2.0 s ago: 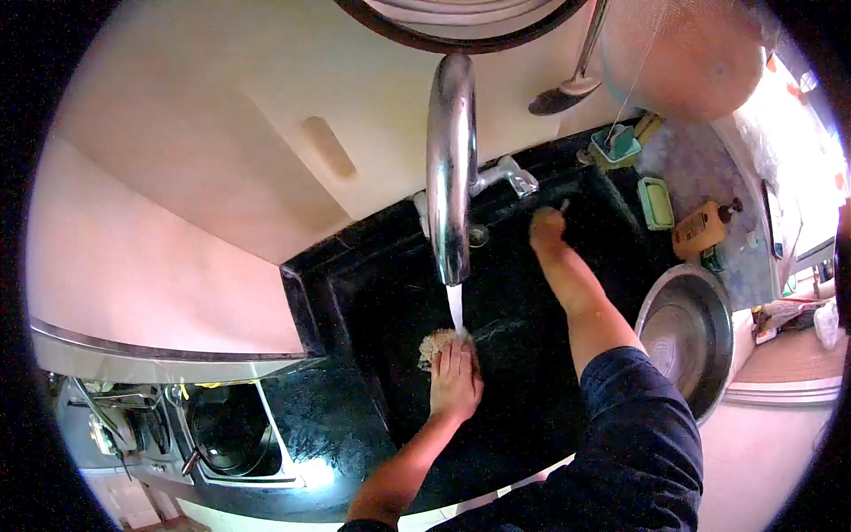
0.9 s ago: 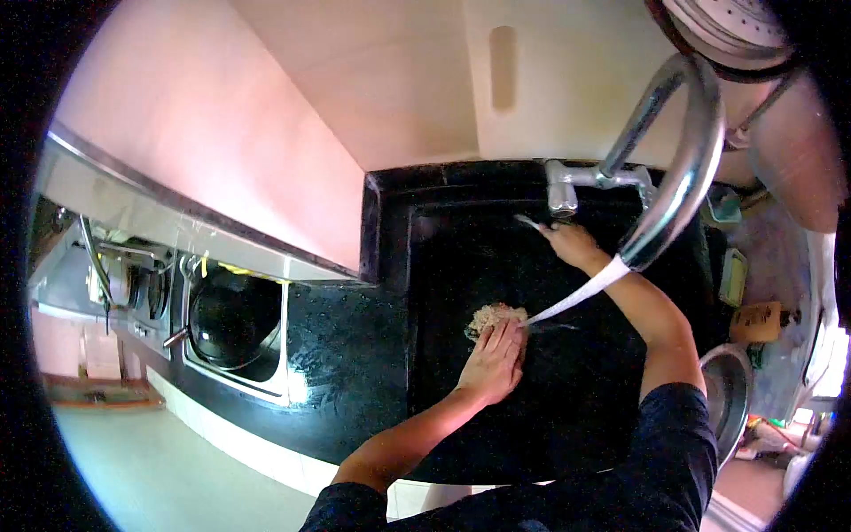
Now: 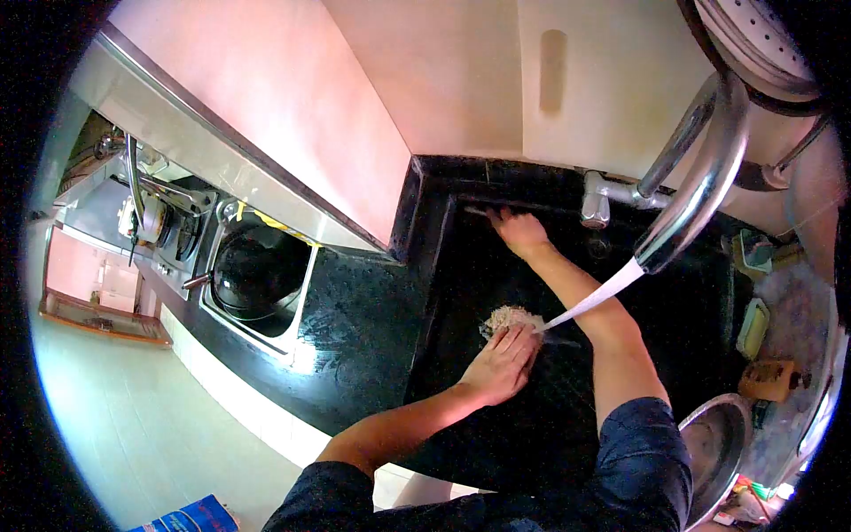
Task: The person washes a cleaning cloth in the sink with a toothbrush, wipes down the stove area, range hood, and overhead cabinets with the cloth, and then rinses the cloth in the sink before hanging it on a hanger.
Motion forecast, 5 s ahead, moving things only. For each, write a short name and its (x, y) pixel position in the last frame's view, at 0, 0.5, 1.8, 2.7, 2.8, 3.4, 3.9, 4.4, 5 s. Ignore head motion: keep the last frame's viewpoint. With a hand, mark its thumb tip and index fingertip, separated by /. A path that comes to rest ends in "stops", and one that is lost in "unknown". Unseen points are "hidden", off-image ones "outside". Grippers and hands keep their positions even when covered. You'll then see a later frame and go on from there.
beige cleaning cloth: (512, 323) (509, 324) (509, 324) (494, 328) (494, 328) (470, 368) (446, 307) (460, 310) (545, 331)
white toothbrush: (484, 213) (466, 280) (454, 184) (433, 274) (432, 274) (459, 250) (453, 272) (454, 349) (509, 351)
left hand: (526, 367)/(536, 335) (523, 370)/(534, 338) (524, 367)/(535, 337) (523, 370)/(531, 337) (524, 370)/(533, 339) (474, 401)/(483, 380) (445, 315)/(445, 312) (467, 293)/(466, 287) (571, 302)/(557, 308)
right hand: (507, 227)/(498, 215) (487, 277)/(474, 274) (475, 198)/(472, 185) (457, 276)/(448, 265) (458, 274)/(450, 263) (466, 269)/(466, 267) (464, 300)/(468, 301) (460, 370)/(466, 363) (526, 357)/(531, 355)

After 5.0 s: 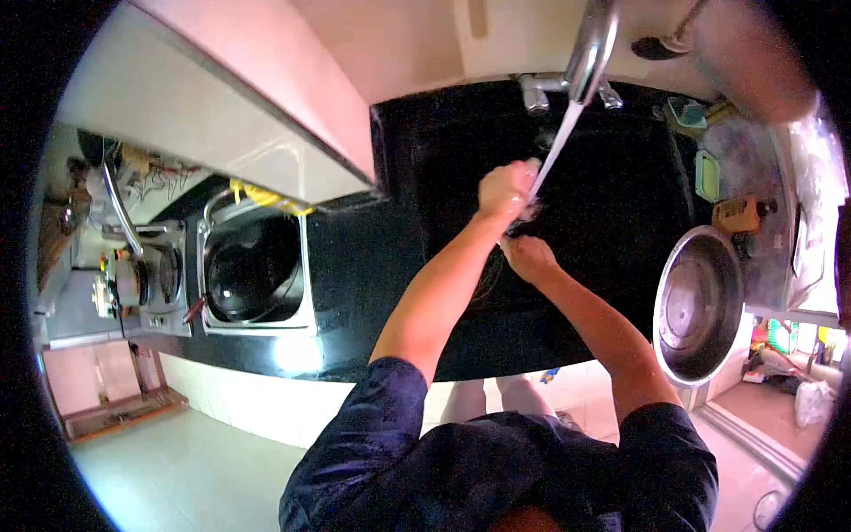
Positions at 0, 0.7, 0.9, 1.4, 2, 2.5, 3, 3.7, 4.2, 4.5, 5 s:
beige cleaning cloth: (528, 207) (510, 226) (508, 231) (515, 220) (513, 225) stops
white toothbrush: (503, 243) (459, 147) (435, 157) (417, 144) (416, 139) (455, 151) (474, 146) (476, 129) (442, 151) (503, 139) (566, 149)
left hand: (540, 177)/(530, 186) (515, 264)/(518, 236) (516, 263)/(519, 236) (519, 266)/(515, 244) (518, 264)/(515, 238) stops
right hand: (519, 242)/(522, 241) (465, 159)/(463, 157) (451, 167)/(450, 169) (424, 156)/(421, 163) (417, 148)/(416, 161) (456, 150)/(456, 158) (479, 151)/(479, 149) (481, 132)/(488, 137) (458, 149)/(463, 153) (513, 142)/(522, 146) (569, 149)/(578, 154)

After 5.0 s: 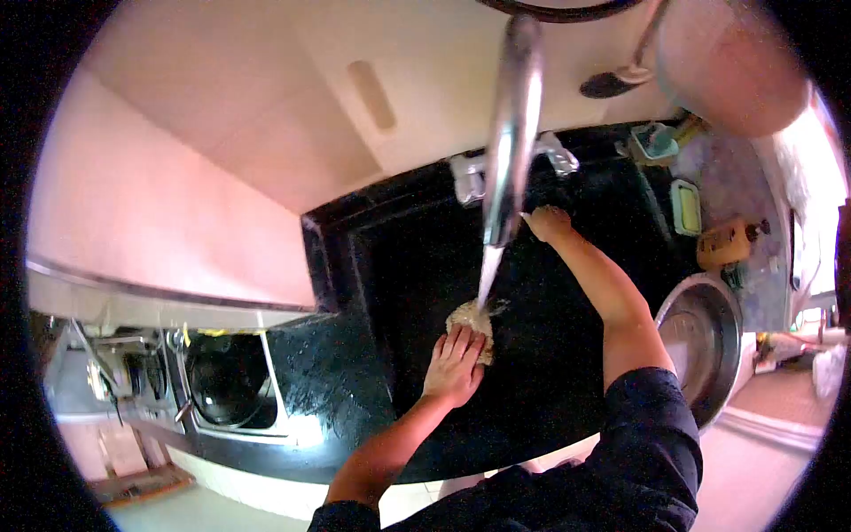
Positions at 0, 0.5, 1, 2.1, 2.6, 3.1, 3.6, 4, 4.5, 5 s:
white toothbrush: (525, 215) (576, 190) (579, 181) (519, 201) (535, 172) (467, 238) (497, 215) (495, 226) (514, 236) (549, 246)
right hand: (529, 216)/(540, 217) (591, 201)/(593, 195) (578, 187)/(580, 188) (532, 209)/(533, 211) (530, 203)/(536, 179) (495, 247)/(485, 235) (499, 232)/(500, 235) (493, 248)/(497, 252) (519, 244)/(519, 239) (566, 267)/(567, 270)

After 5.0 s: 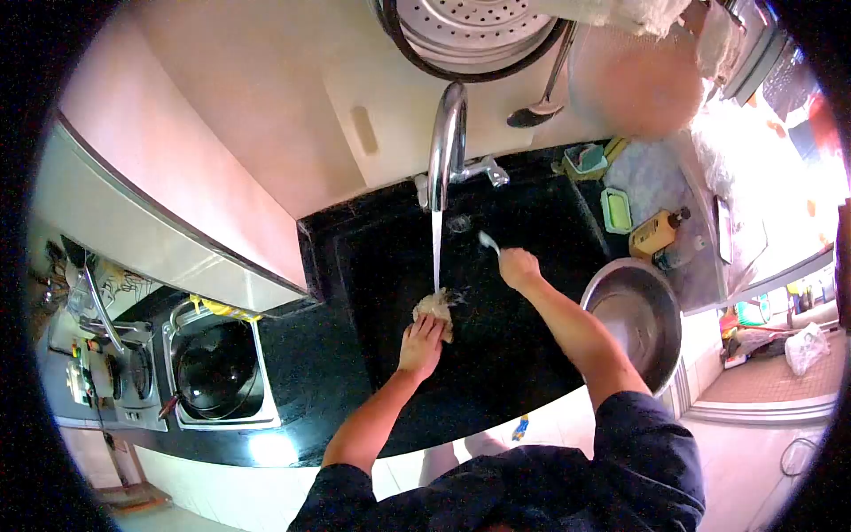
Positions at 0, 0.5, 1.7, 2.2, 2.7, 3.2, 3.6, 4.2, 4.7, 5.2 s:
beige cleaning cloth: (433, 313) (448, 290) (452, 292) (458, 291) (448, 290) (421, 299) (451, 279) (436, 287) (432, 296) (406, 313)
white toothbrush: (492, 245) (508, 227) (572, 185) stops
left hand: (438, 341)/(440, 323) (455, 302)/(449, 288) (450, 309)/(445, 302) (453, 296)/(448, 296) (457, 318)/(448, 297) (444, 317)/(440, 302) (441, 275)/(447, 277) (431, 314)/(429, 288) (425, 332)/(427, 316) (436, 336)/(427, 314)
right hand: (507, 260)/(509, 264) (510, 250)/(508, 239) (584, 181)/(584, 183) (538, 218)/(543, 217) (442, 273)/(451, 269) (429, 283)/(439, 281) (447, 290)/(449, 291) (470, 276)/(476, 268) (430, 287)/(436, 282) (417, 314)/(425, 309)

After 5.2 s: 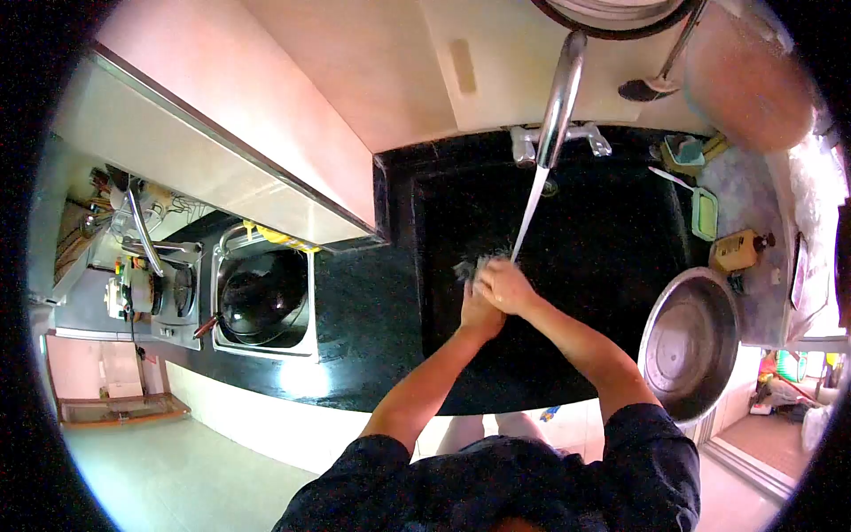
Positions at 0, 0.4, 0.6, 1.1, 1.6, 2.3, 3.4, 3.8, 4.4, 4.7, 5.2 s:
beige cleaning cloth: (475, 270) (503, 248) (525, 240) (525, 251) (513, 250) hidden (516, 267) (514, 274) (510, 285) (488, 311) (455, 358)
left hand: (500, 301)/(497, 276) (489, 235)/(513, 244) (521, 232)/(534, 236) (525, 225)/(527, 223) (503, 211)/(512, 226) (508, 222)/(520, 216) (504, 240)/(498, 244) (505, 224)/(504, 228) (488, 244)/(499, 272) (478, 281)/(484, 294) (462, 334)/(464, 327)
right hand: (487, 274)/(496, 270) (494, 256)/(494, 256) (528, 230)/(531, 229) (569, 194)/(599, 178) (586, 137)/(596, 150) (518, 220)/(516, 206) (504, 272)/(504, 249) (507, 251)/(499, 219) (505, 299)/(500, 286) (564, 239)/(560, 238) (483, 296)/(477, 282)

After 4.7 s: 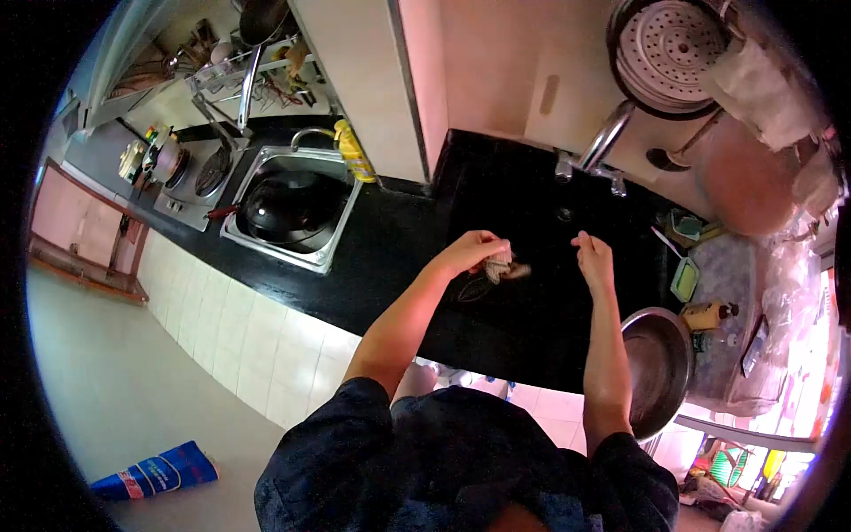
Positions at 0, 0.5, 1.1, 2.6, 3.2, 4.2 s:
beige cleaning cloth: (503, 265) (463, 293) (318, 297) (163, 213) (172, 213) (154, 191)
left hand: (505, 238)/(503, 253) (480, 270)/(478, 273) (291, 307)/(301, 309) (145, 220)/(146, 216) (139, 246)/(141, 245) (141, 212)/(145, 211)
right hand: (573, 235)/(569, 237) (502, 253)/(499, 244) (339, 268)/(350, 272) (165, 208)/(171, 200) (173, 198)/(178, 198) (151, 202)/(155, 191)

